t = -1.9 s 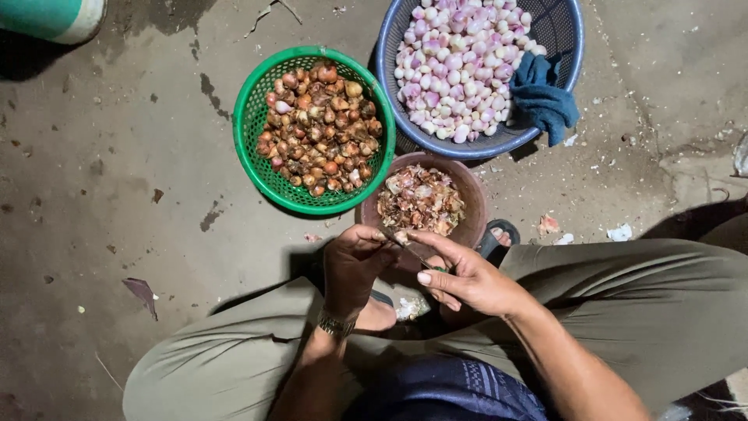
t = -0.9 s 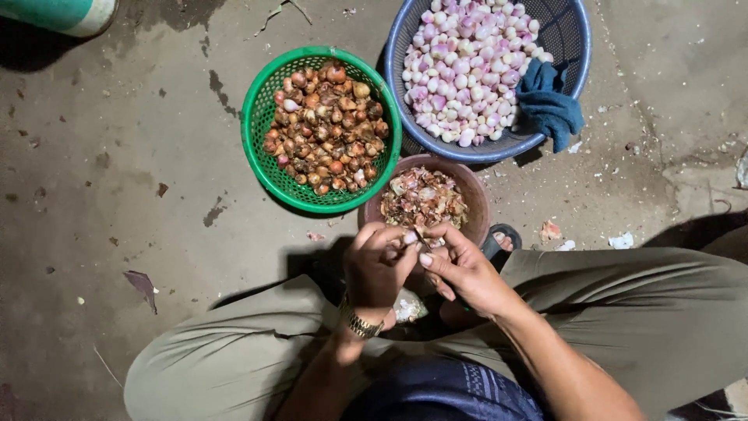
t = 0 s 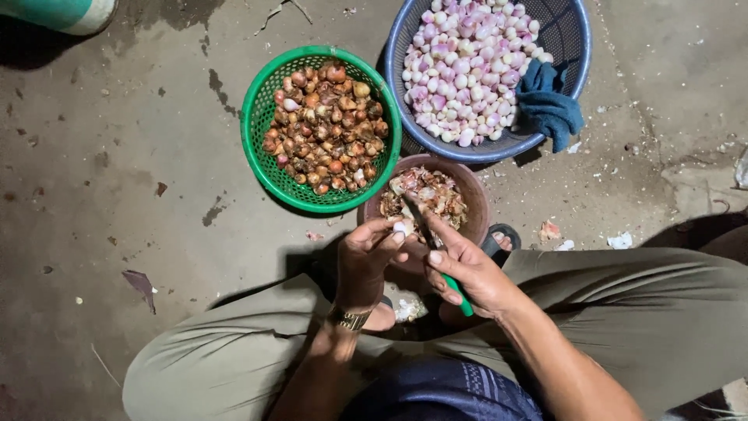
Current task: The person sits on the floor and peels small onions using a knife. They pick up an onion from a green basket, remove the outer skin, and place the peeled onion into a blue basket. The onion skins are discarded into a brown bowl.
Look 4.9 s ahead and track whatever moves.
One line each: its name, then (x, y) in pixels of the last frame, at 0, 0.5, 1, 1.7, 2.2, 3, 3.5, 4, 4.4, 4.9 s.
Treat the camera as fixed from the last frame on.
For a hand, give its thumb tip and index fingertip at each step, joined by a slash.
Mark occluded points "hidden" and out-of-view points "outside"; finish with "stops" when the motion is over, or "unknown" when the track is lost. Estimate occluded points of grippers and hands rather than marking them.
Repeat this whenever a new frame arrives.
left hand: (398, 235)/(398, 220) (404, 238)/(398, 221) (407, 243)/(393, 232) (414, 242)/(403, 232) (409, 236)/(404, 225) (413, 238)/(408, 228) (415, 241)/(409, 227) (404, 237)/(403, 227) stops
right hand: (432, 255)/(423, 211) (428, 278)/(418, 223) (430, 278)/(416, 230) (432, 260)/(421, 228) (441, 259)/(424, 226) (436, 256)/(425, 219) (439, 256)/(425, 221) (426, 259)/(412, 222) (434, 252)/(427, 217) (437, 249)/(433, 204)

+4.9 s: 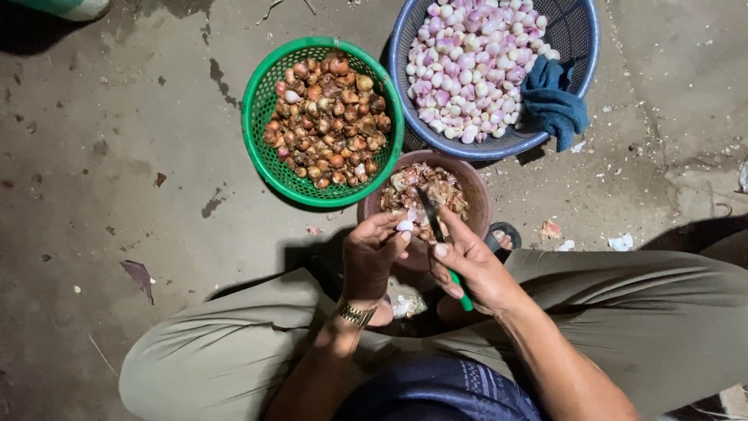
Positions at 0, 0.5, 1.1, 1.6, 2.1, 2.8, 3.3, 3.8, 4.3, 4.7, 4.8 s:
green-handled knife: (442, 243) (443, 240) (442, 237) (440, 218) (435, 227) (406, 236) (420, 256) (427, 269) (431, 306) (427, 284) (430, 286)
small golden-skinned onion: hidden hidden hidden hidden hidden hidden hidden hidden hidden (379, 235) (392, 250)
left hand: (409, 234)/(404, 216) (413, 238)/(404, 212) (408, 233)/(403, 212) (384, 93)/(384, 83) (333, 130)/(336, 125) (328, 122)/(321, 111) (332, 129)/(328, 116) (356, 146)/(355, 133) (372, 188)/(368, 178) (379, 243)/(375, 218) (396, 259)/(393, 232)
right hand: (438, 247)/(434, 202) (440, 248)/(433, 207) (439, 238)/(437, 201) (431, 227)/(433, 254) (436, 251)/(442, 243) (399, 247)/(403, 260) (410, 275)/(414, 234) (419, 280)/(414, 251) (421, 320)/(422, 277) (434, 280)/(416, 253) (437, 282)/(418, 252)

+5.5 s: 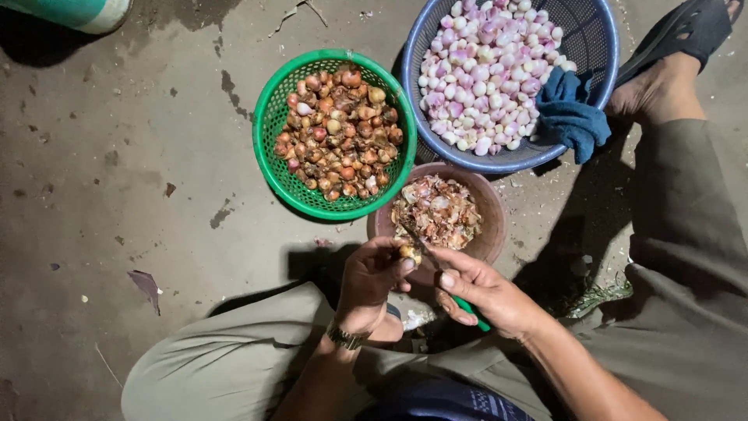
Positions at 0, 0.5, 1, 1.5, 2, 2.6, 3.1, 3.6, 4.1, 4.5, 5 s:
green-handled knife: (439, 270) (429, 289) (429, 289) (433, 284) (435, 288) (440, 279) (440, 280) (440, 281) (435, 287) stops
small golden-skinned onion: (408, 253) (401, 262) (407, 270) (407, 269) (408, 268) (404, 259) (406, 260) stops
left hand: (414, 263)/(404, 246) (399, 280)/(384, 263) (419, 278)/(399, 269) (413, 276)/(403, 264) (407, 265)/(399, 258) (401, 268)/(392, 254) (398, 267)/(394, 258) (400, 263)/(400, 253) (410, 268)/(400, 256) (414, 273)/(396, 258) (418, 269)/(405, 260)
right hand: (446, 279)/(425, 247) (432, 303)/(409, 258) (428, 300)/(413, 267) (436, 287)/(423, 266) (425, 284)/(416, 257) (436, 279)/(420, 241) (443, 278)/(424, 250) (440, 285)/(423, 246) (435, 293)/(416, 252) (430, 302)/(412, 257) (430, 294)/(415, 255)

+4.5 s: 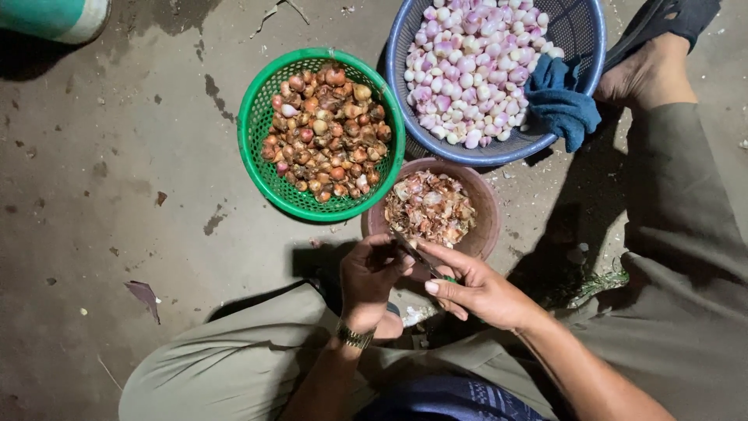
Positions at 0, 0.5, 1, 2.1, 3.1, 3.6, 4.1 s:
green-handled knife: (435, 271) (436, 275) (436, 267) (439, 266) (434, 266) (444, 259) (440, 266)
right hand: (431, 286)/(414, 241) (431, 279)/(417, 239) (434, 267)/(424, 243) (436, 271)/(423, 228) (431, 279)/(417, 231) (441, 267)/(426, 224) (436, 270)/(419, 226)

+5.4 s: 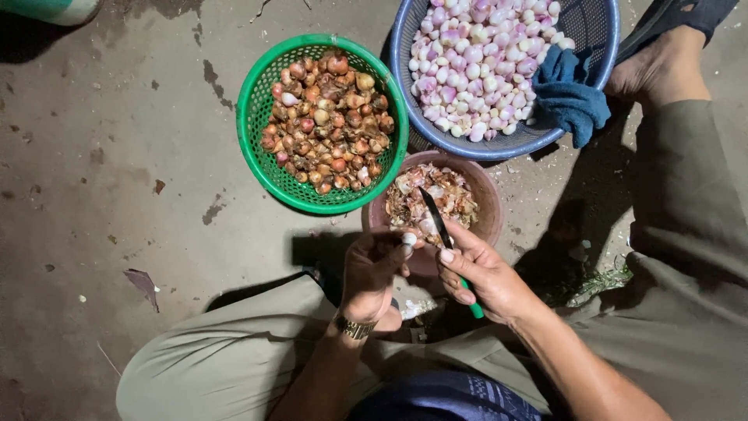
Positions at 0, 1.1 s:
green-handled knife: (450, 249) (445, 263)
small golden-skinned onion: (409, 240) (394, 233)
left hand: (411, 247)/(402, 237) (388, 239)/(388, 219)
right hand: (445, 254)/(435, 213) (426, 266)/(424, 225)

